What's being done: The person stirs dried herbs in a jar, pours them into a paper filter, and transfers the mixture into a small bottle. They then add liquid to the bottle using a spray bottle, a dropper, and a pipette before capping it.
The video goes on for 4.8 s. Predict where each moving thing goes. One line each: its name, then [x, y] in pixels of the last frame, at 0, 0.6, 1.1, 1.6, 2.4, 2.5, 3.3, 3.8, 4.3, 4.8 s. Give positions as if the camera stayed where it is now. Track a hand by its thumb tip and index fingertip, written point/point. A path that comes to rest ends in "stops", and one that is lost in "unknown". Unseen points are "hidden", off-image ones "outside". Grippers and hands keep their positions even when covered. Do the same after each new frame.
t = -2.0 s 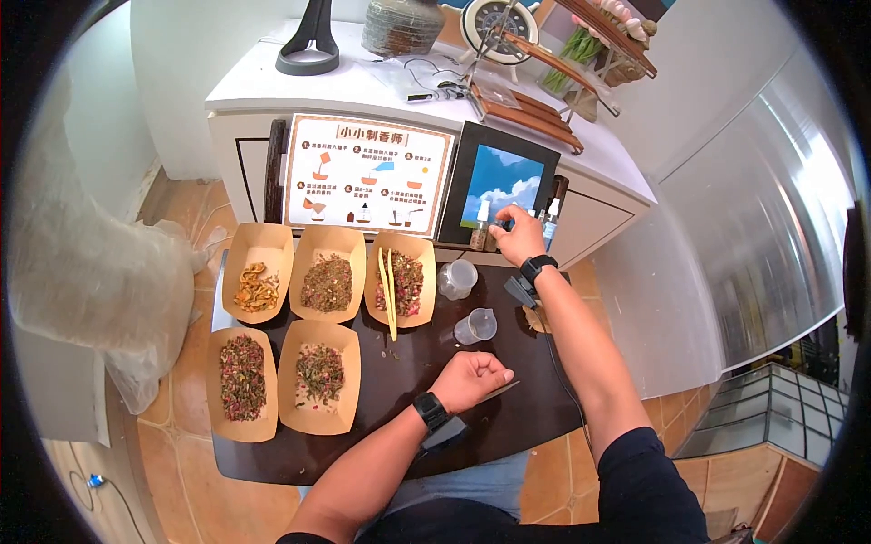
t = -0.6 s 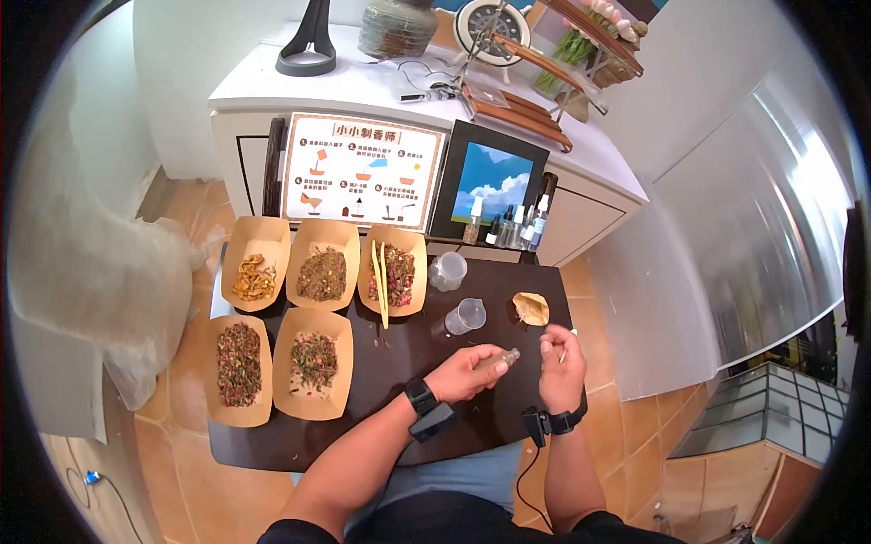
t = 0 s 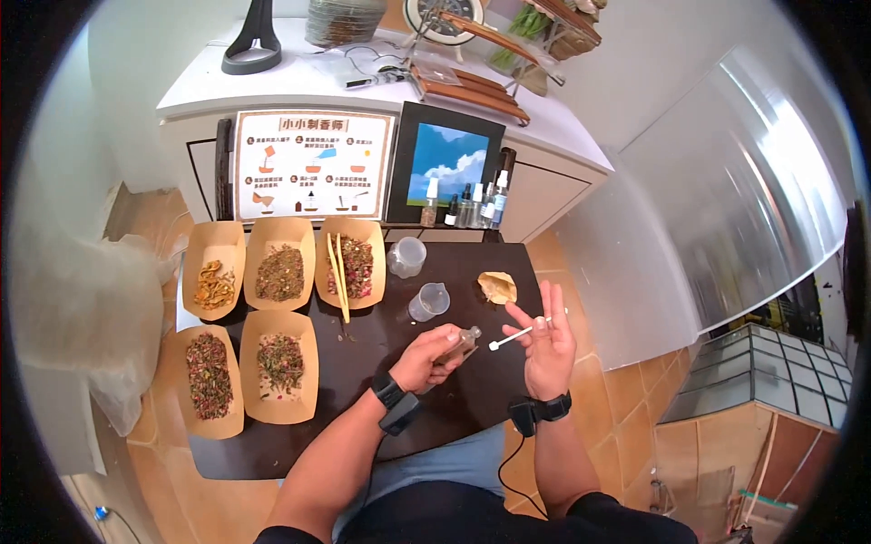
white double-ended plastic spoon: [528, 329] [527, 327] [505, 332] [506, 337] [494, 337] [493, 337] [486, 350] stops
left hand: [457, 331]/[469, 343] [458, 338]/[469, 350] [457, 339]/[469, 341] [459, 339]/[474, 330] [454, 340]/[467, 313] [454, 341]/[467, 314] [452, 341]/[462, 319] stops
right hand: [543, 316]/[556, 284] [545, 318]/[561, 286] [509, 329]/[525, 298] [508, 331]/[538, 307] [510, 339]/[508, 337] [507, 341]/[507, 339] [493, 356]/[495, 350] [492, 355]/[496, 350] unknown

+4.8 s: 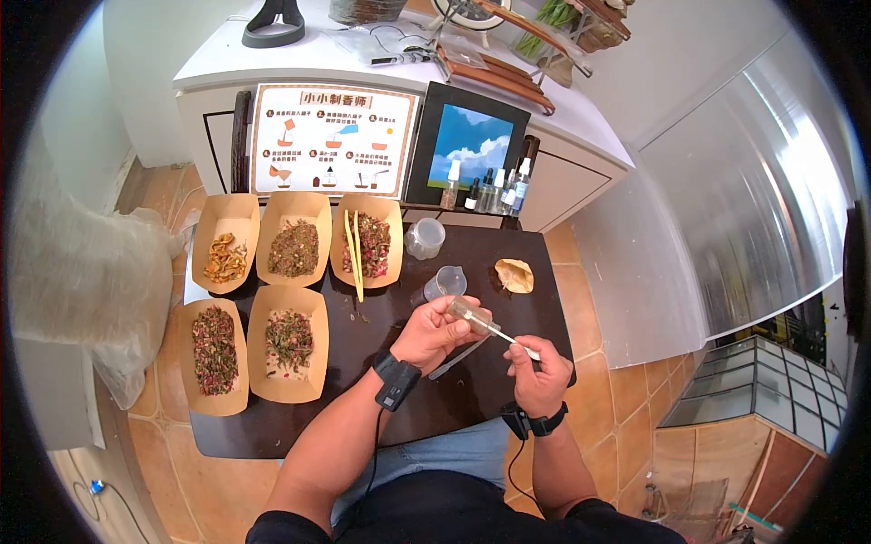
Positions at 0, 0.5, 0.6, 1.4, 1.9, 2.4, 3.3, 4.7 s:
small open glass bottle with brownish contents: [471, 316] [465, 309] [464, 307] [422, 282] [416, 276] [425, 279] [461, 313] [459, 198]
white double-ended plastic spoon: [508, 339] [516, 338] [518, 340] [523, 315] [488, 300] [498, 300] [555, 318] [486, 178]
left hand: [465, 323]/[475, 301] [459, 315]/[468, 297] [458, 314]/[467, 297] [406, 285]/[421, 267] [397, 281]/[416, 264] [408, 283]/[423, 268] [449, 323]/[449, 293] [480, 336]/[482, 340]
right hand: [515, 345]/[516, 340] [528, 349]/[528, 346] [530, 350]/[530, 347] [536, 326]/[536, 324] [499, 310]/[501, 305] [508, 313]/[511, 308] [566, 323]/[571, 326] [466, 187]/[472, 181]

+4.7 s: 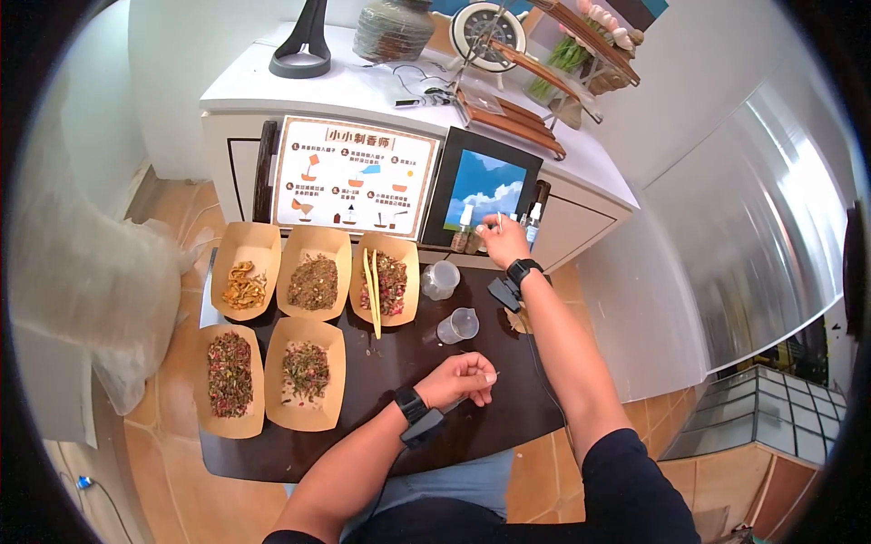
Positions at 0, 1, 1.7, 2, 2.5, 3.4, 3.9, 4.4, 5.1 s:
white double-ended plastic spoon: [499, 223] [535, 237] [545, 373] [537, 373] [534, 383] [533, 383] [549, 387] [527, 344] [514, 328]
small dark bottle with white label: hidden [501, 250] [491, 373] [490, 372] [489, 376] [489, 375] [490, 369] [487, 371] [479, 366]
black dropper cap with glass tube: hidden [513, 247] [507, 372] [503, 373] [503, 378] [508, 373] [536, 359] [509, 319] [485, 316]
left hand: [491, 375]/[491, 378] [489, 370]/[491, 371] [494, 374]/[499, 369] [493, 373]/[498, 371] [494, 376]/[496, 384] [489, 364]/[488, 385] [485, 359]/[488, 380] [483, 358]/[483, 379] [476, 350]/[476, 369]
right hand: [480, 231]/[486, 225] [513, 241]/[520, 243] [515, 364]/[518, 368] [510, 364]/[510, 368] [503, 377]/[506, 377] [500, 373]/[508, 357] [555, 352]/[537, 347] [530, 311]/[510, 311] [500, 305]/[486, 308]

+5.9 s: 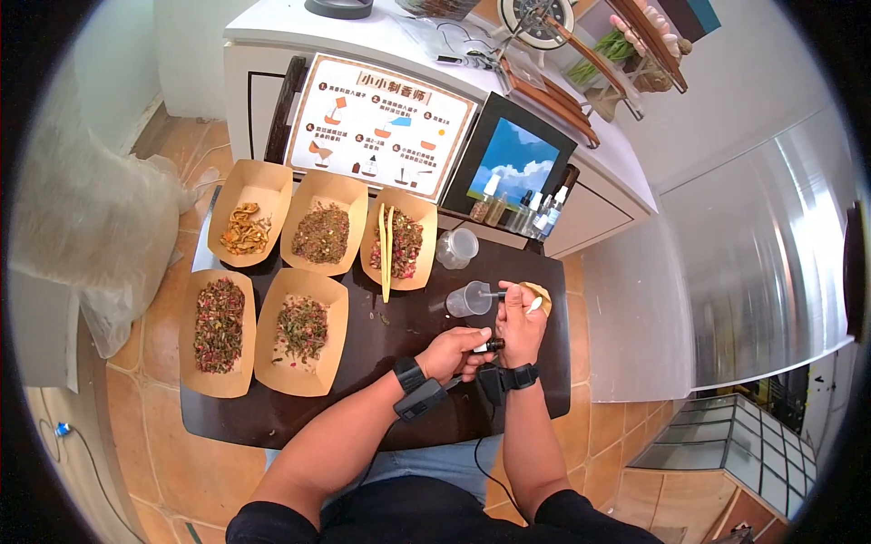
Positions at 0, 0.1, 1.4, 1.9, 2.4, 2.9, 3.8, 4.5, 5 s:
white double-ended plastic spoon: [529, 310] [531, 310] [532, 313] [533, 313] [533, 313] [542, 354] [536, 374] stops
black dropper cap with glass tube: [502, 295] [502, 295] [502, 298] [502, 298] [504, 299] [526, 327] [503, 361] [508, 361] [511, 363]
left hand: [487, 329]/[484, 347] [488, 331]/[484, 346] [488, 330]/[487, 351] [489, 331]/[485, 349] [488, 332]/[485, 348] [485, 327]/[484, 342] [496, 337]/[481, 364] stops
right hand: [516, 286]/[502, 286] [515, 285]/[501, 286] [514, 288]/[502, 288] [515, 288]/[502, 289] [514, 290]/[501, 290] [540, 320]/[524, 316] [507, 361]/[503, 350] [498, 367]/[506, 346] [506, 361]/[510, 349]

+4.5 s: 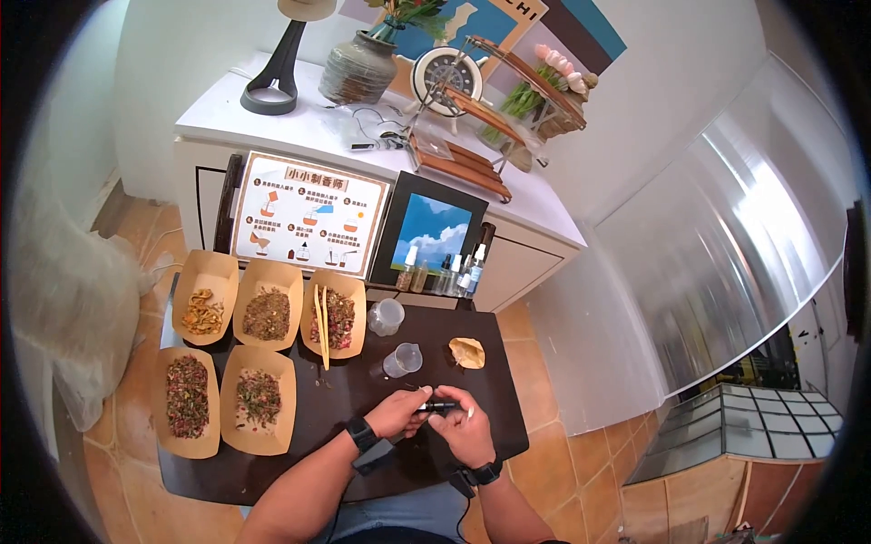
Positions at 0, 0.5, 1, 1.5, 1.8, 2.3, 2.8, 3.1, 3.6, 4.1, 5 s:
white double-ended plastic spoon: [468, 415] [469, 417] [462, 415] [511, 339] [466, 279] [465, 283] [498, 325] [468, 393] [463, 391] [483, 381] [482, 381]
small dark bottle with white label: [425, 407] [425, 406] [427, 412] [472, 326] [437, 283] [426, 283] stops
black dropper cap with glass tube: [442, 407] [444, 408] [443, 411] [487, 330] [450, 282] [431, 270] stops
left hand: [428, 386]/[418, 417] [428, 387]/[416, 418] [431, 389]/[419, 422] [434, 394]/[436, 414] [439, 403]/[434, 415] [440, 406]/[434, 415] [439, 408]/[436, 414] [442, 415]/[440, 416] [439, 409]/[445, 416] [438, 413]/[444, 414] [477, 486]/[512, 503]
right hand: [435, 414]/[440, 394] [440, 407]/[444, 397] [434, 411]/[440, 411] [483, 327]/[486, 322] [444, 280]/[450, 277] [449, 289]/[454, 280] [482, 328]/[479, 321] [477, 368]/[453, 371] [456, 388]/[452, 393] [478, 377]/[468, 384] [477, 376]/[467, 382]

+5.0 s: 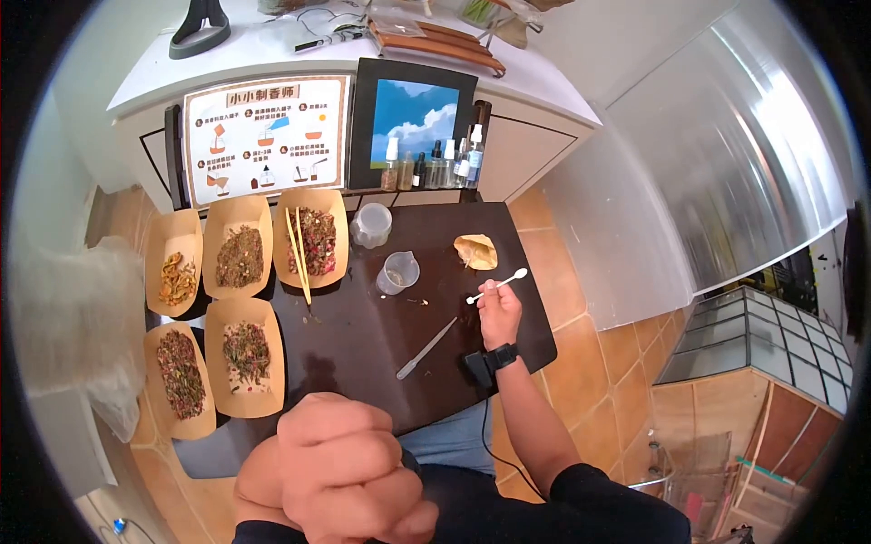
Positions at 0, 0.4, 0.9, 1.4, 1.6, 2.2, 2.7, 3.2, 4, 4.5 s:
white double-ended plastic spoon: [497, 286] [497, 285] [495, 286] [495, 287] [495, 286] [495, 286] [496, 286] [495, 288] [482, 287] [467, 286]
left hand: [456, 496]/outside [447, 539]/outside [429, 525]/[402, 507] [424, 537]/[391, 511] [427, 542]/[393, 516] [451, 531]/outside [438, 507]/[427, 502] [499, 415]/[499, 395] [424, 345]/[420, 344] [438, 343]/[431, 337]
right hand: [490, 280]/[480, 289] [488, 282]/[482, 290] [489, 281]/[480, 288] [489, 281]/[482, 289] [489, 281]/[482, 289] [489, 281]/[482, 288] [489, 282]/[482, 288] [489, 280]/[480, 294] [466, 293]/[469, 296] [477, 288]/[484, 283]

